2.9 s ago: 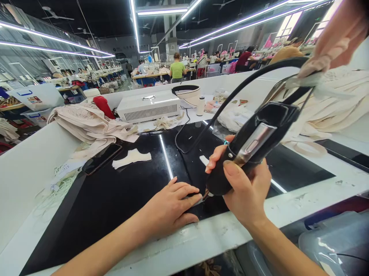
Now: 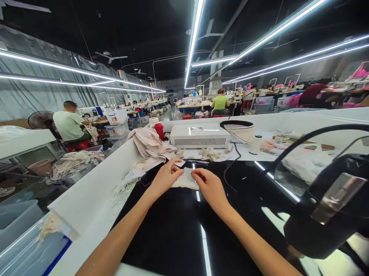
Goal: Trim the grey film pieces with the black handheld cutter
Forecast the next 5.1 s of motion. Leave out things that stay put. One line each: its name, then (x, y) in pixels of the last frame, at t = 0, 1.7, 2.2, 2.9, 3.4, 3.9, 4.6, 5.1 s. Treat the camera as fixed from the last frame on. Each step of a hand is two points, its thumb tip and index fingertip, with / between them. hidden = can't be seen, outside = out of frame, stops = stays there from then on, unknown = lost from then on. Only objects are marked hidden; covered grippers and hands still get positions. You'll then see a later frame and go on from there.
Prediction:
grey film piece: hidden hidden hidden (308, 252) (324, 259) (356, 228) outside (237, 264)
left hand: (184, 171)/(183, 163) (215, 221)/(214, 227) outside outside/(295, 274) outside outside (293, 267)/(277, 268) (240, 242)/(228, 246)

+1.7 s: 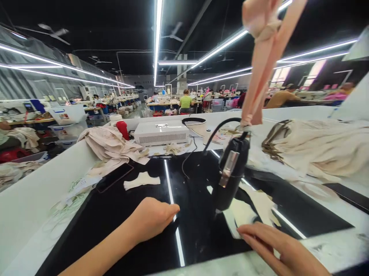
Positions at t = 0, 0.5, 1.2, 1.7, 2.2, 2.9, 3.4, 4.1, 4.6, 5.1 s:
grey film piece: hidden hidden (233, 213) (239, 214) (250, 188) (216, 245) (185, 242) (170, 234) (165, 231) (165, 231)
left hand: (173, 210)/(173, 216) (214, 245)/(216, 252) (223, 241)/(226, 232) (228, 250)/(230, 232) (226, 245)/(229, 235) (217, 228)/(211, 232) (187, 222)/(180, 229) (164, 208)/(166, 206) unknown

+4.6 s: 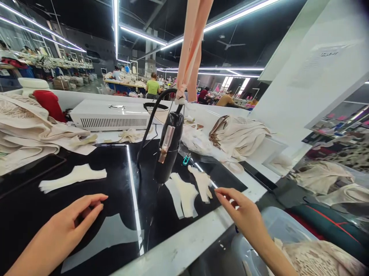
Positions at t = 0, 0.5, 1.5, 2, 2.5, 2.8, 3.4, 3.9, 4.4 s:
grey film piece: (201, 182) (201, 182) (202, 179) (205, 179) (207, 175) (247, 164) (210, 208) (150, 240) (130, 240)
right hand: (216, 194)/(213, 194) (207, 189)/(204, 186) (217, 172)/(215, 180) (220, 173)/(214, 181) (222, 173)/(215, 180) (261, 164)/(246, 167) (218, 194)/(208, 209) (154, 228)/(149, 246) (138, 253)/(132, 239)

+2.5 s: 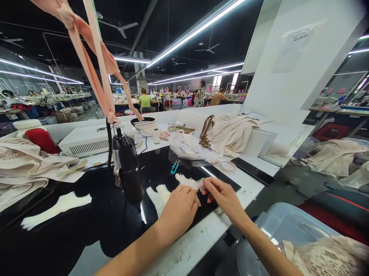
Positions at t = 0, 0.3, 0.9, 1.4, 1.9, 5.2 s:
grey film piece: (191, 182) (223, 165) (182, 222) (119, 268) (100, 271) (95, 261)
left hand: (195, 201)/(199, 200) (196, 203)/(199, 202) (161, 236)/(166, 249) outside/(124, 274) (105, 267)/(105, 275) (93, 265)/outside
right hand: (204, 179)/(202, 187) (235, 163)/(226, 169) (188, 204)/(185, 222) (118, 254)/(123, 275) outside/(108, 269) (106, 246)/(114, 240)

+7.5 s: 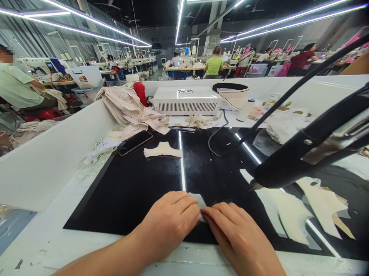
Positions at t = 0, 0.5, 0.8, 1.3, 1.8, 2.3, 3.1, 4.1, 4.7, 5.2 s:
black handheld cutter: (314, 146) (314, 146) (314, 146) (314, 146) (321, 143) (286, 144) (276, 147) (257, 147) (275, 142) (349, 167)
grey film piece: (200, 211) (201, 207) (201, 207) (201, 207) (208, 222) (209, 223) (208, 222) (209, 223) (211, 224) (205, 213)
grey film piece: (198, 202) (199, 201) (199, 201) (199, 201) (207, 217) (208, 218) (207, 217) (208, 219) (209, 219) (203, 208)
left hand: (200, 212)/(200, 212) (203, 218)/(202, 213) (203, 218)/(200, 214) (202, 217)/(200, 214) (207, 228)/(202, 222) (206, 228)/(200, 222) (205, 227)/(200, 221) (206, 227)/(201, 221) (209, 232)/(205, 220) (202, 223)/(203, 209)
right hand: (211, 213)/(203, 214) (210, 215)/(202, 214) (211, 214)/(201, 214) (211, 219)/(203, 213) (321, 158)/(324, 113) (241, 164)/(250, 140) (231, 159)/(243, 138) (221, 158)/(235, 143) (229, 161)/(247, 148) (286, 181)/(297, 164)

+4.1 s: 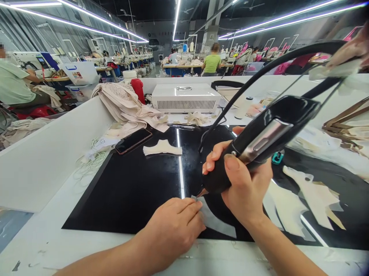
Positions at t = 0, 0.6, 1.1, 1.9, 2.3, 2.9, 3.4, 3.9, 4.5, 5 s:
black handheld cutter: (258, 143) (276, 138) (348, 162) (331, 169) (332, 170) (336, 168) (344, 166) (346, 171) (352, 173) (246, 151)
grey film piece: (210, 219) (212, 220) (205, 210) (209, 209) (208, 205) (195, 197) (194, 198) (196, 198) (203, 208) (183, 209)
grey film piece: (208, 215) (209, 215) (203, 204) (202, 198) (202, 197) (196, 193) (194, 194) (197, 194) (203, 203) (181, 207)
left hand: (207, 223)/(202, 217) (209, 228)/(205, 216) (203, 219)/(203, 205) (219, 229)/(218, 218) (219, 231)/(219, 219) (222, 235)/(224, 222) (221, 235)/(223, 222) (224, 235)/(226, 222) (195, 216)/(200, 203) (173, 214)/(177, 204)
right hand: (223, 155)/(237, 139) (232, 157)/(249, 144) (289, 177)/(299, 159) (296, 188)/(303, 176) (297, 190)/(302, 173) (294, 188)/(302, 176) (295, 185)/(308, 174) (299, 188)/(308, 173) (303, 190)/(315, 158) (204, 179)/(220, 158)

